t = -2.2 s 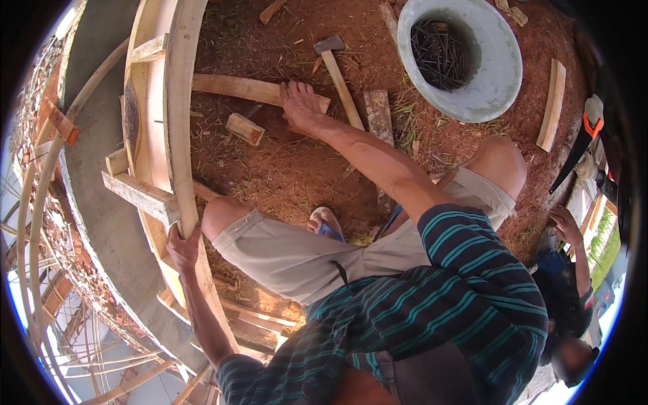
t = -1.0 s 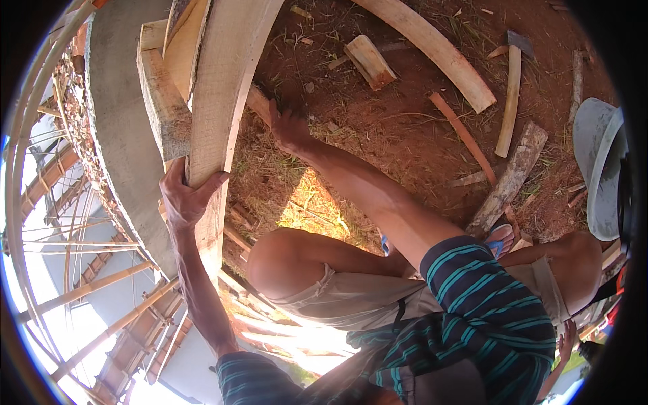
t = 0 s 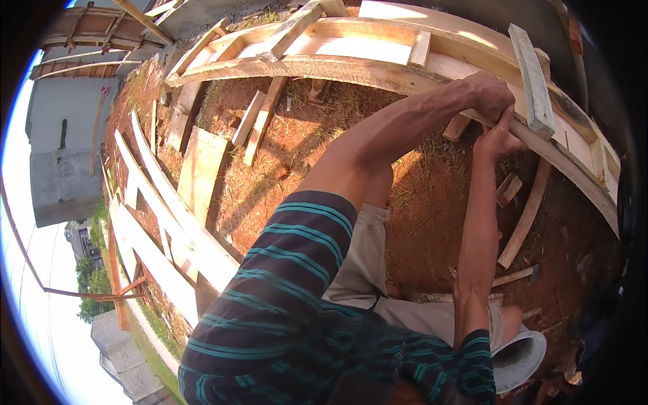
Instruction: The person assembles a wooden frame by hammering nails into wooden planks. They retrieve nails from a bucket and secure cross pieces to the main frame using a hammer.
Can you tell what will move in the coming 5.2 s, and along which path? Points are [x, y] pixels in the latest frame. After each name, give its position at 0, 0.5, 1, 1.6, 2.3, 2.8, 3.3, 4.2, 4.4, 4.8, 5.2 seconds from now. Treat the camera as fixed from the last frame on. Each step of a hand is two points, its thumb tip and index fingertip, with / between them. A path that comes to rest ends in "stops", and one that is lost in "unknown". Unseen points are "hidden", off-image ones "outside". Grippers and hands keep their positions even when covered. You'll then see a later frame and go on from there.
wooden-handled hatchet hammer: [514, 275] [514, 275] [514, 275] [514, 275] [514, 275] [514, 275] [514, 275] [524, 277] [539, 278] [568, 262] [559, 241]
long wooden formwork frame: [425, 61] [420, 68] [432, 76] [420, 65] [432, 62] [493, 86] stops
short thick wooden block: [248, 118] [252, 112] [239, 111] [362, 109] [363, 111] [357, 117] stops
dark steel nail: hidden hidden hidden hidden [577, 150] [577, 150] [577, 150] [576, 153] [577, 138] [575, 93] [548, 44]
left hand: [501, 121]/[501, 105] [263, 108]/[251, 99] [247, 115]/[244, 112] [363, 119]/[355, 105] [365, 117]/[357, 105] [326, 75]/[311, 59] [575, 136]/[569, 117] [566, 145]/[562, 128] [565, 141]/[561, 137] [567, 88]/[565, 92] [543, 47]/[541, 46]
right hand: [510, 103]/[529, 123] [531, 121]/[536, 128] [530, 129]/[531, 134] [517, 116]/[530, 128] [519, 124]/[523, 128] [505, 133]/[520, 145] [532, 237]/[535, 241] [521, 272]/[520, 278] [539, 273]/[534, 278] [551, 256]/[554, 261] [538, 243]/[545, 245]

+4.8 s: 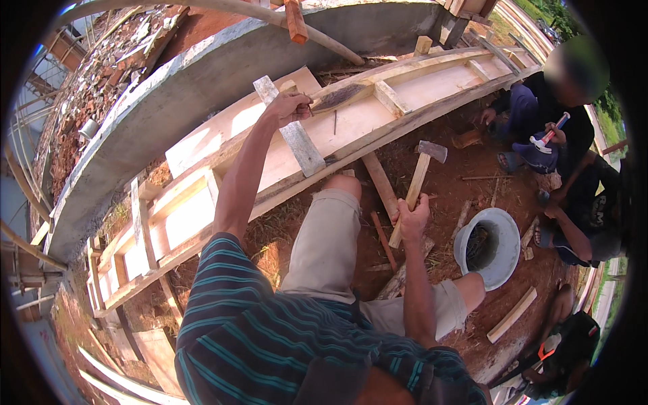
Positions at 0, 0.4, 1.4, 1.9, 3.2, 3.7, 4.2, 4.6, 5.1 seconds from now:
wooden-handled hatchet hammer: [415, 187] [389, 193] [329, 145] [287, 107] [292, 113] [298, 118] [311, 115] [303, 120] [410, 174]
dark steel nail: [309, 104] [267, 100] [273, 103] [276, 99] [276, 106] hidden hidden hidden hidden
left hand: [308, 101]/[310, 103] [273, 95]/[272, 95] [279, 102]/[278, 101] [285, 105]/[284, 102] [300, 144]/[299, 151] [303, 152]/[302, 157] [297, 150]/[289, 149] [288, 159]/[272, 150] [339, 122]/[338, 120]
right hand: [401, 200]/[408, 197] [378, 212]/[387, 204] [334, 177]/[339, 146] [298, 121]/[303, 94] [310, 135]/[305, 107] [318, 136]/[309, 113] [330, 135]/[322, 112] [326, 144]/[319, 123] [400, 206]/[396, 200]

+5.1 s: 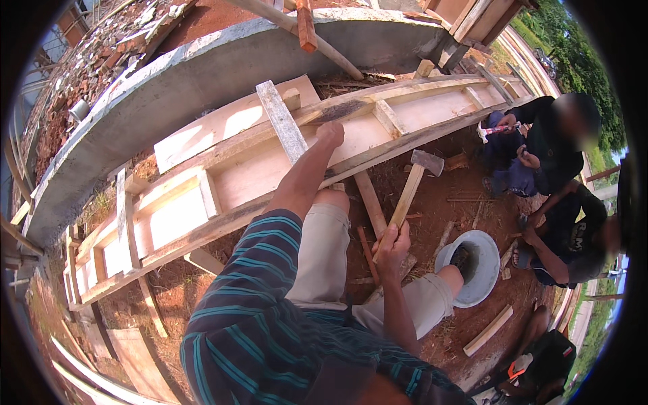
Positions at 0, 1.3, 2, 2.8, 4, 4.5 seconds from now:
wooden-handled hatchet hammer: [407, 195] [301, 78] [326, 24] [304, 112] [296, 41] [293, 48]
left hand: [337, 135]/[336, 134] [281, 98]/[280, 95] [307, 157]/[295, 159] [310, 158]/[293, 158] [308, 161]/[291, 160] [313, 157]/[294, 156]
right hand: [394, 224]/[390, 218] [308, 121]/[315, 91] [314, 68]/[334, 33] [315, 135]/[315, 111] [309, 74]/[310, 47] [309, 80]/[309, 50]

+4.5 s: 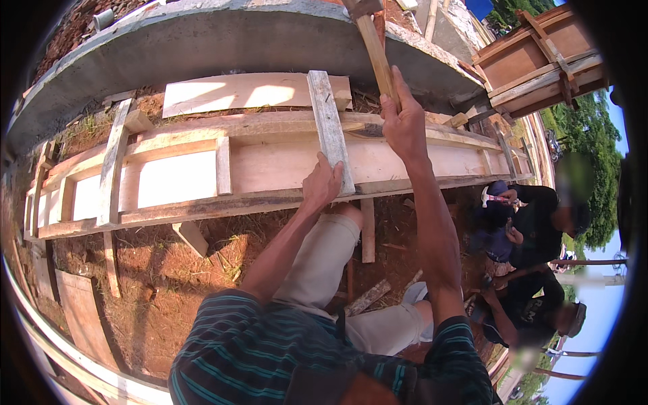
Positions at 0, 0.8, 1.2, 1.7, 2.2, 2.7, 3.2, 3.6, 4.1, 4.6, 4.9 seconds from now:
wooden-handled hatchet hammer: [378, 56] [521, 70] [549, 53] [471, 100] [363, 153] [372, 175] stops
short pale wooden plank: [442, 359] [442, 359] [442, 359] [442, 359] [442, 359] [442, 359] [433, 370] [428, 364] [431, 363] [471, 359] [536, 307]
left hand: [340, 165]/[317, 155] [350, 171]/[327, 159] [342, 174]/[322, 161] [335, 176]/[321, 164] [329, 165]/[321, 153] [327, 162]/[314, 144] [310, 151]/[301, 138] [304, 154]/[287, 139] [324, 148]/[307, 135] [308, 146]/[299, 135] [309, 154]/[298, 142]
right hand: [387, 99]/[400, 70] [457, 84]/[490, 76] [466, 67]/[496, 54] [406, 131]/[433, 113] [359, 183]/[361, 175] [456, 316]/[466, 314] [409, 375]/[412, 378] [400, 375]/[407, 381] [409, 368]/[410, 373] [444, 368]/[445, 358] [491, 330]/[500, 328]

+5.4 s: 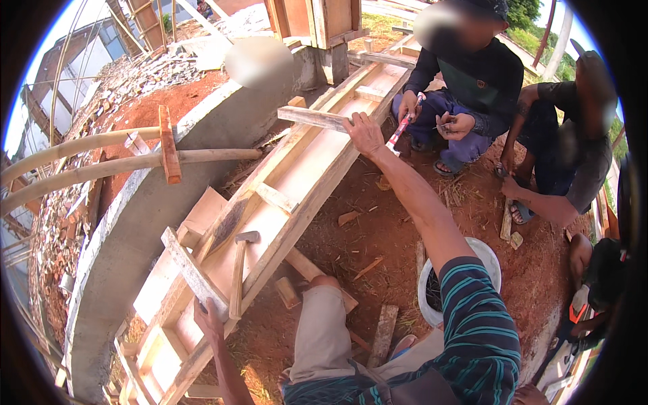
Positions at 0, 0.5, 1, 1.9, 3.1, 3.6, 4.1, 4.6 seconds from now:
short pale wooden plank: [317, 119] [327, 131] [326, 130] [316, 128] stops
left hand: [209, 299]/[201, 292] [209, 298]/[203, 291] [208, 298]/[203, 291] [204, 304]/[199, 297] [205, 288]/[183, 280] [309, 210]/[285, 183] [294, 209]/[284, 194] [292, 207]/[277, 191]
right hand: [354, 132]/[351, 122] [364, 159]/[370, 147] [361, 135]/[367, 138] [343, 144]/[357, 132] [402, 226]/[403, 206] [576, 271]/[584, 266] [602, 252]/[602, 252] [601, 252]/[607, 257]

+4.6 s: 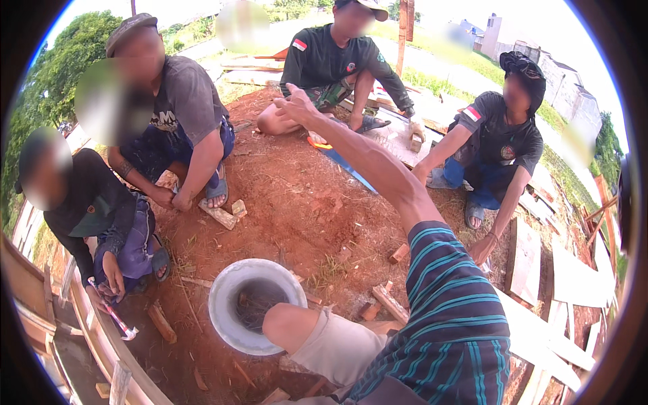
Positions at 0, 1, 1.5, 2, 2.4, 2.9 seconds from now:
right hand: [273, 104]/[287, 89] [217, 279]/[201, 238] [213, 256]/[206, 218] [272, 188]/[279, 148] [392, 255]/[398, 216] [451, 322]/[451, 303]

